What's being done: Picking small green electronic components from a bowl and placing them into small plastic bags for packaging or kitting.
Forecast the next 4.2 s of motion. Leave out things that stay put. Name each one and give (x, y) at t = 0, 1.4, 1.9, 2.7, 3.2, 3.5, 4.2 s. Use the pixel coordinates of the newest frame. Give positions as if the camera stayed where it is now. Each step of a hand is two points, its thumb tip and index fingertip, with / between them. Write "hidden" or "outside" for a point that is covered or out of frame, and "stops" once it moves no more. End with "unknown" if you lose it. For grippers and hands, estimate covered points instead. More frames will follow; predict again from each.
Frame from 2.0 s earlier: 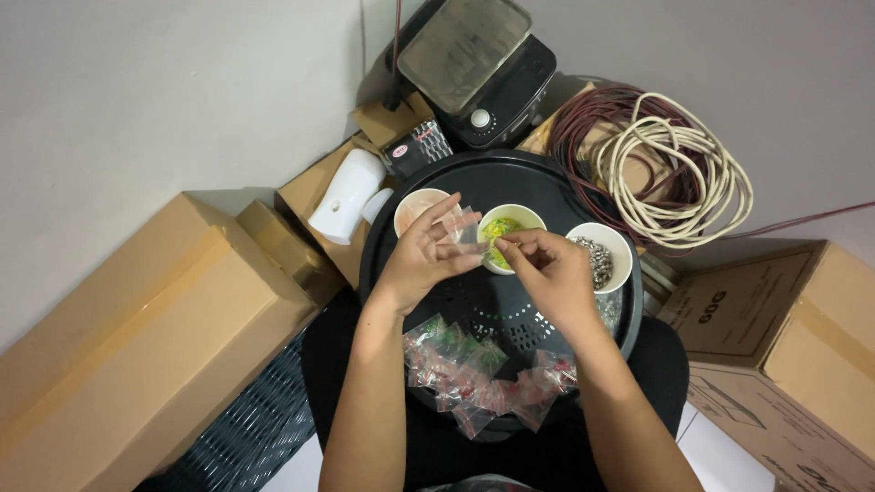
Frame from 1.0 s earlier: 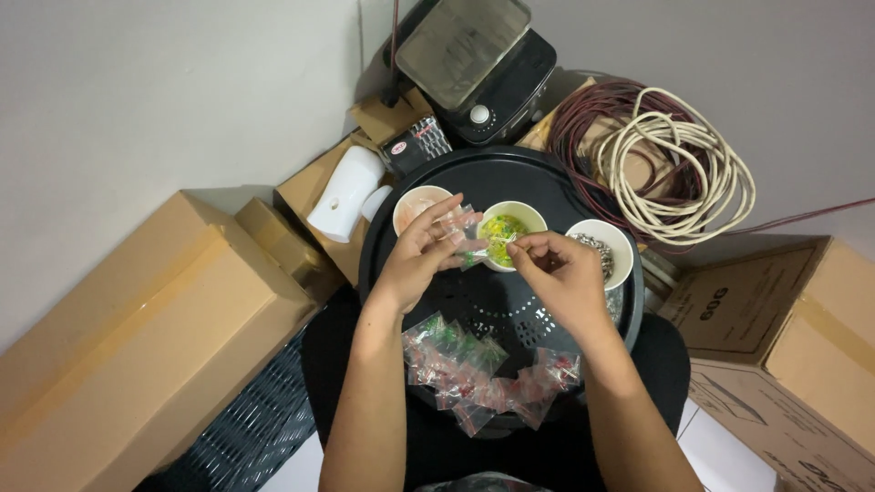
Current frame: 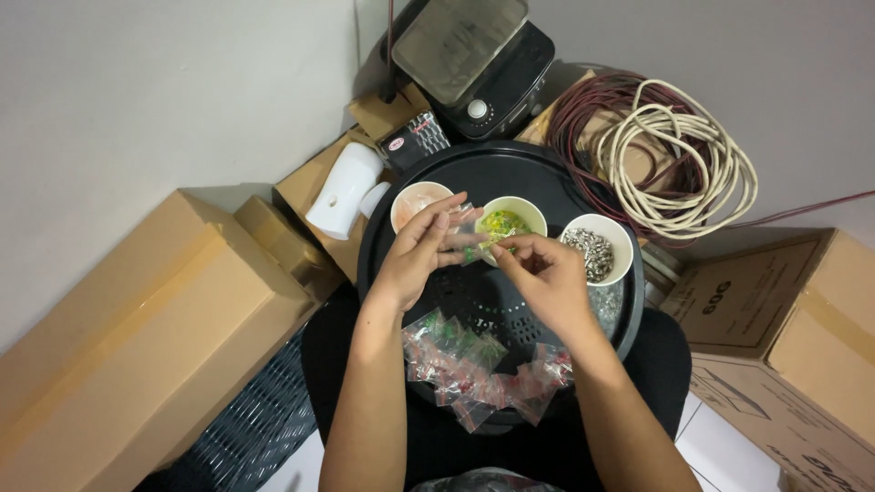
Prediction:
small clear plastic zip bag: (468, 238) (465, 234) (480, 209) (487, 226) (494, 236) (490, 237) (484, 232)
left hand: (446, 213)/(466, 194) (451, 209)/(466, 192) (465, 186)/(482, 176) (497, 236)/(495, 196) (508, 256)/(502, 212) (509, 254)/(501, 212) (499, 246)/(488, 206)
right hand: (495, 250)/(497, 245) (513, 243)/(518, 237) (526, 230)/(530, 224) (530, 209)/(532, 198) (504, 223)/(504, 216) (506, 230)/(500, 222) (491, 313)/(495, 309)

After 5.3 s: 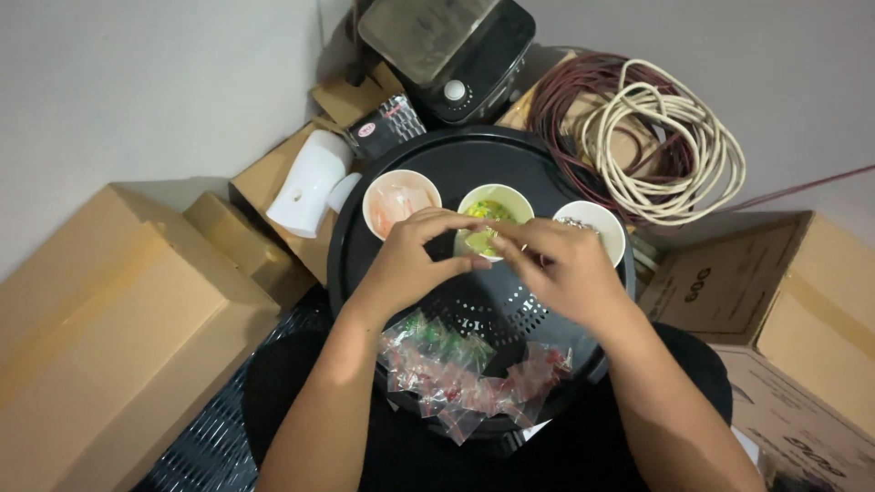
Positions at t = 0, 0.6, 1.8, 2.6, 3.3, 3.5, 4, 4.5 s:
small clear plastic zip bag: (479, 241) (472, 231) (467, 231) stops
left hand: (486, 269)/(483, 224) (484, 254)/(481, 216) (479, 254)/(473, 212) (481, 252)/(473, 212) stops
right hand: (494, 240)/(486, 230) (505, 240)/(511, 231) (499, 224)/(492, 210) (499, 240)/(498, 232) (495, 244)/(488, 231) (508, 227)/(497, 205) (501, 194)/(497, 177) (499, 206)/(497, 184)

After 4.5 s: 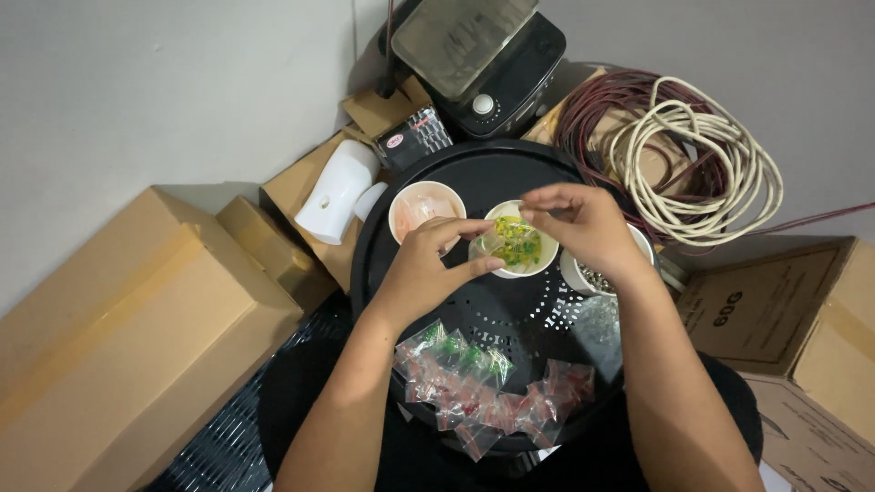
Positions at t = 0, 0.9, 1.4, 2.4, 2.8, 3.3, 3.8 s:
right hand: (524, 220)/(523, 198) (528, 233)/(515, 228) (528, 236)/(520, 200) (528, 235)/(522, 231) (515, 253)/(518, 222) (532, 235)/(518, 224) (532, 214)/(530, 195)

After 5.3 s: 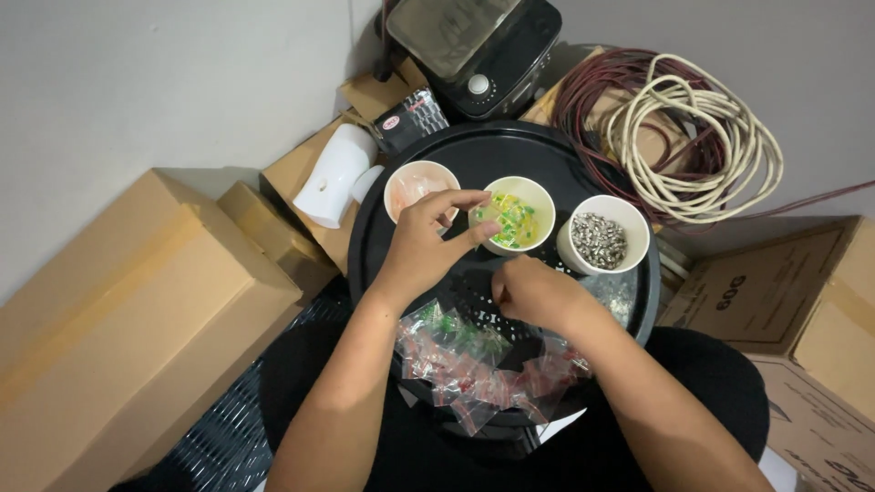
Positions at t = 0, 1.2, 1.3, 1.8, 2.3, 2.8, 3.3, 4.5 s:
small clear plastic zip bag: (484, 216) (480, 220) (481, 224) (481, 221) (478, 216) (473, 213) (491, 224) (500, 228)
left hand: (500, 228)/(489, 193) (497, 233)/(492, 197) (501, 238)/(494, 200) (497, 234)/(491, 197) (500, 232)/(491, 196) (493, 228)/(484, 193) (512, 247)/(503, 208) (507, 228)/(503, 219)
right hand: (503, 309)/(498, 306) (533, 256)/(525, 240) (547, 220)/(543, 206) (526, 231)/(524, 212) (501, 305)/(502, 300) (503, 264)/(495, 252) (520, 226)/(516, 204) (518, 224)/(514, 220)

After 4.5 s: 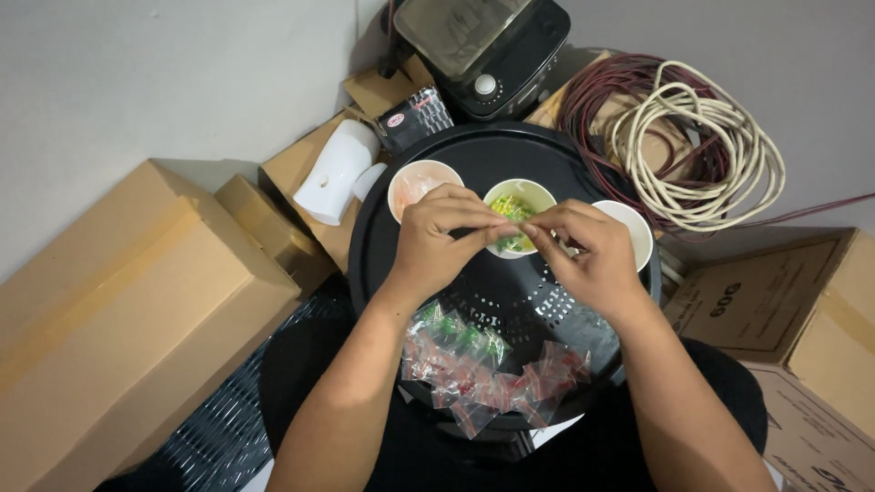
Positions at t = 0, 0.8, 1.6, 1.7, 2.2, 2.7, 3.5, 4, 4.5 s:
small clear plastic zip bag: (510, 232) (515, 248) (502, 290) (501, 321) (506, 351) stops
left hand: (515, 231)/(511, 222) (521, 264)/(511, 238) (523, 279)/(513, 236) (525, 264)/(514, 236) (511, 232)/(506, 226) (498, 218)/(496, 218) (500, 217)/(499, 214) (504, 213)/(505, 205) (460, 264)/(454, 269)
right hand: (524, 228)/(520, 224) (523, 256)/(518, 239) (509, 303)/(510, 291) (507, 330)/(504, 322) (520, 374)/(505, 348) (505, 233)/(506, 218) (498, 218)/(496, 204) (524, 217)/(525, 197) (539, 194)/(539, 178)

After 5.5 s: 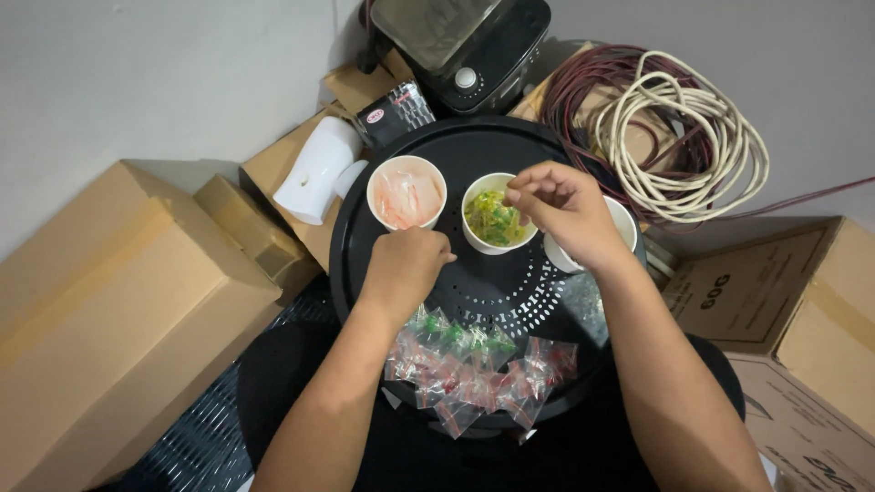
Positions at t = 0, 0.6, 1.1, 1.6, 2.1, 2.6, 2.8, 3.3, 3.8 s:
left hand: (447, 257)/(444, 257) (475, 243)/(458, 226) (473, 222)/(465, 207) (473, 222)/(475, 214) (482, 214)/(487, 194) (445, 193)/(477, 185) (439, 185)/(460, 168) (445, 203)/(458, 197) (467, 219)/(478, 213)
right hand: (510, 196)/(508, 182) (513, 194)/(507, 186) (500, 221)/(505, 225) (508, 215)/(498, 198) (492, 212)/(483, 195) (502, 204)/(490, 190) (502, 207)/(492, 192) (508, 198)/(501, 179) (506, 204)/(501, 173)

